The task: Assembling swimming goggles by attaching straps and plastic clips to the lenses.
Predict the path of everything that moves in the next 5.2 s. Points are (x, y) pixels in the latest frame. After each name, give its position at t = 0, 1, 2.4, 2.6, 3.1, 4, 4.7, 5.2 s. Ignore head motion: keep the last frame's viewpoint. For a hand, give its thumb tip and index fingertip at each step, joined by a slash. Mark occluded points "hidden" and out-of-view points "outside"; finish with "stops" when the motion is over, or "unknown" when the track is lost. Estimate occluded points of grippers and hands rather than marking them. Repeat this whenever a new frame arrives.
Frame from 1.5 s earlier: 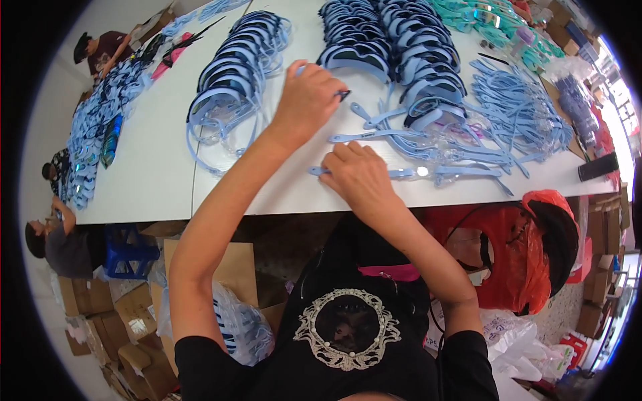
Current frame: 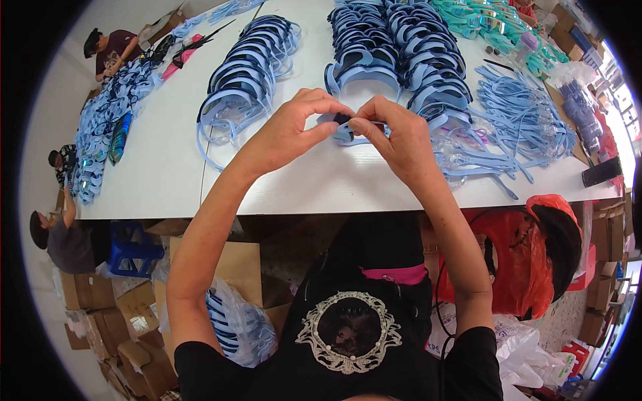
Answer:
blue and navy swimming goggles: (338, 123) (346, 101) (349, 118) (346, 115) (341, 120) (184, 140) (327, 227) (348, 259)
light blue strap with clear clip: (369, 138) (428, 143) (381, 131) (367, 134) (375, 129) (332, 121) (367, 186) (380, 198)
left hand: (338, 130)/(344, 116) (347, 123)/(340, 115) (359, 130)/(364, 119) (359, 124)/(358, 117) (346, 106)/(348, 100) (144, 128)/(152, 123) (316, 222)/(325, 207) (360, 267)/(361, 254)
right hand: (352, 123)/(366, 119) (350, 120)/(355, 112) (367, 124)/(380, 121) (367, 118)/(382, 119) (368, 92)/(368, 117) (416, 129)/(411, 117) (397, 184)/(396, 185) (372, 255)/(381, 251)

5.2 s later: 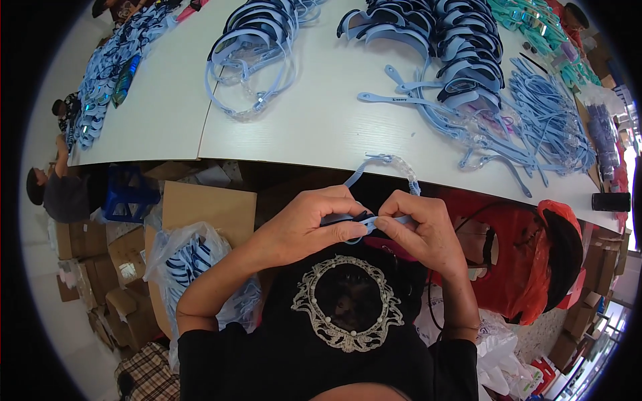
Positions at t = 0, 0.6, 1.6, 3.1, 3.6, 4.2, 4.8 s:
blue and navy swimming goggles: (350, 224) (353, 246) (241, 46) (235, 59) stops
light blue strap with clear clip: (393, 163) (367, 237) (242, 105) (236, 116) stops
blue and navy swimming goggles: (394, 35) (394, 35) (394, 35) (319, 51) (358, 102) (368, 109) (369, 115)
light blue strap with clear clip: (421, 103) (421, 103) (421, 103) (437, 129) (422, 122) (417, 122) (469, 141)
left hand: (362, 234)/(365, 220) (363, 244)/(360, 241) (239, 41)/(254, 30) (333, 63)/(344, 49) (367, 116)/(372, 104) (374, 120)/(379, 112) (391, 126)/(383, 120)
right hand: (377, 224)/(386, 221) (365, 210)/(375, 231) (362, 214)/(353, 211) (375, 114)/(380, 109) (388, 113)/(394, 106) (400, 118)/(411, 114) (393, 101)/(409, 115)

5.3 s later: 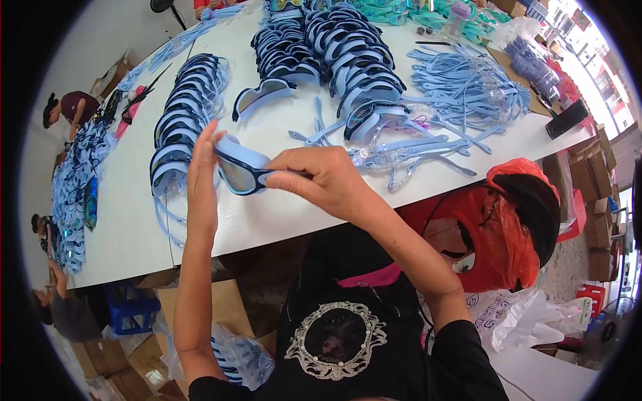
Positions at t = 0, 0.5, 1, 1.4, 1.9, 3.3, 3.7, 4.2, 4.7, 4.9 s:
blue and navy swimming goggles: (241, 167) (169, 173) (182, 222) (263, 195) (291, 194) (179, 148) (179, 162) stops
light blue strap with clear clip: (366, 163) (285, 162) (297, 175) (298, 193) (331, 186) (223, 190) stops
blue and navy swimming goggles: (263, 95) (263, 95) (263, 95) (263, 95) (263, 95) (263, 95) (268, 95) (296, 138) (268, 104) (250, 94)
left hand: (214, 145)/(229, 128) (131, 170)/(140, 155) (143, 206)/(152, 200) (276, 203)/(276, 186) (301, 197)/(299, 191) (170, 150)/(161, 147) (170, 145)/(170, 135) (279, 99)/(294, 96) (242, 96)/(248, 88) (227, 87)/(232, 82)
right hand: (272, 179)/(272, 173) (313, 172)/(300, 155) (412, 105)/(401, 107) (290, 186)/(301, 183) (298, 167)/(320, 177) (232, 129)/(229, 121) (293, 83)/(295, 78) (293, 107)/(299, 101) (350, 86)/(353, 81) (373, 128)/(386, 134)

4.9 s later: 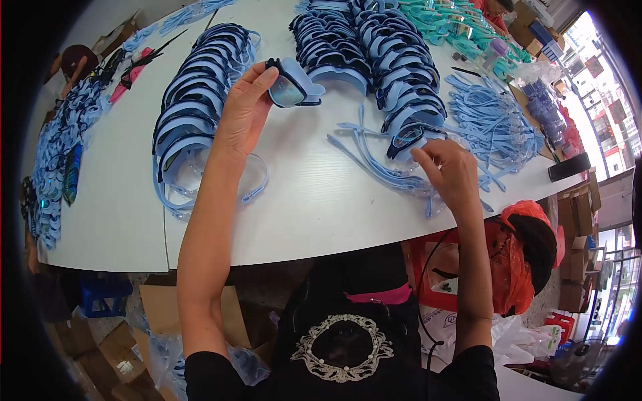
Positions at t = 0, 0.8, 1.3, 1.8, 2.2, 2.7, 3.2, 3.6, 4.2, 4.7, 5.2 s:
blue and navy swimming goggles: (293, 84) (308, 98) (316, 102) (320, 109) (314, 103) (374, 238) (378, 293) (367, 287) (350, 290) (345, 294) (354, 298)
light blue strap with clear clip: hidden hidden hidden (413, 121) (452, 94) (459, 180) (447, 232) (432, 242) (424, 246) (414, 239) (420, 236)
left hand: (270, 70)/(274, 64) (301, 86)/(305, 76) (312, 95)/(314, 85) (322, 108)/(324, 99) (321, 107)/(322, 99) (382, 249)/(378, 229) (380, 285)/(385, 280) (371, 288)/(377, 276) (348, 288)/(352, 282) (343, 283)/(347, 284) (349, 291)/(352, 291)
right hand: (417, 152)/(426, 159) (446, 112)/(444, 108) (423, 122)/(421, 125) (407, 130)/(406, 119) (445, 100)/(447, 96) (438, 187)/(432, 176) (409, 260)/(408, 253) (388, 266)/(389, 264) (371, 284)/(377, 277) (359, 284)/(363, 280) (352, 281)/(364, 279)

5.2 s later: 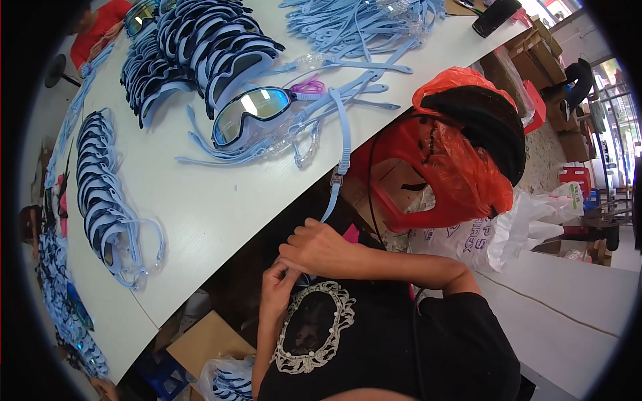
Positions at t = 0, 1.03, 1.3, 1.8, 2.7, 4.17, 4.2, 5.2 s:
blue and navy swimming goggles: (301, 275) (241, 297) (228, 317) (199, 329) (287, 283) (136, 261) (128, 254) (124, 245)
light blue strap with clear clip: (337, 178) (332, 228) (329, 241) (288, 249) (291, 269) (199, 312) (191, 308) (162, 295)
left hand: (298, 267)/(303, 265) (222, 288)/(230, 284) (196, 324)/(195, 305) (171, 336)/(173, 327) (287, 289)/(283, 275) (142, 283)/(126, 260) (127, 272)/(116, 253) (106, 97)/(105, 82)
right hand: (288, 261)/(299, 253) (294, 301)/(287, 296) (315, 269)/(305, 259) (350, 192)/(347, 188) (287, 281)/(292, 270) (304, 392)/outside outside (185, 171)/(160, 159)

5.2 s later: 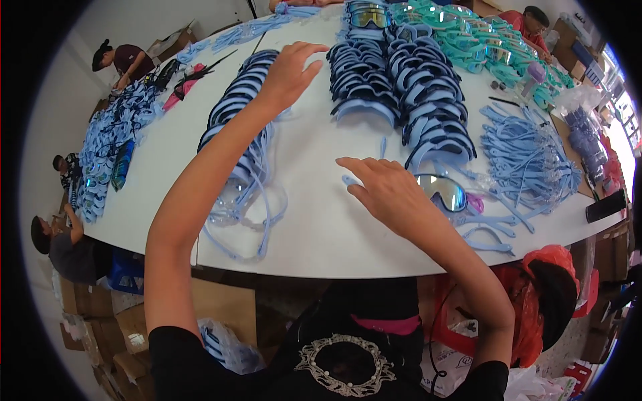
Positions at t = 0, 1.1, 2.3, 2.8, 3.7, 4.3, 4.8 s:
nested row of strapless goggle frames: (361, 82) (354, 105) (351, 107) (343, 112) stops
nested row of blue goggles with straps: (241, 120) (241, 120) (241, 120) (241, 120) (205, 123) (196, 137) (196, 137)
left hand: (319, 62)/(325, 48) (335, 72)/(337, 66) (390, 162)/(390, 150) (302, 170)/(298, 139) (244, 164)/(241, 141) (367, 137)/(379, 131) (393, 162)/(383, 148)
right hand: (355, 188)/(344, 162) (366, 159)/(351, 138) (355, 213)/(358, 210) (283, 59)/(291, 37) (234, 82)/(249, 63) (376, 178)/(380, 175) (353, 238)/(359, 223)

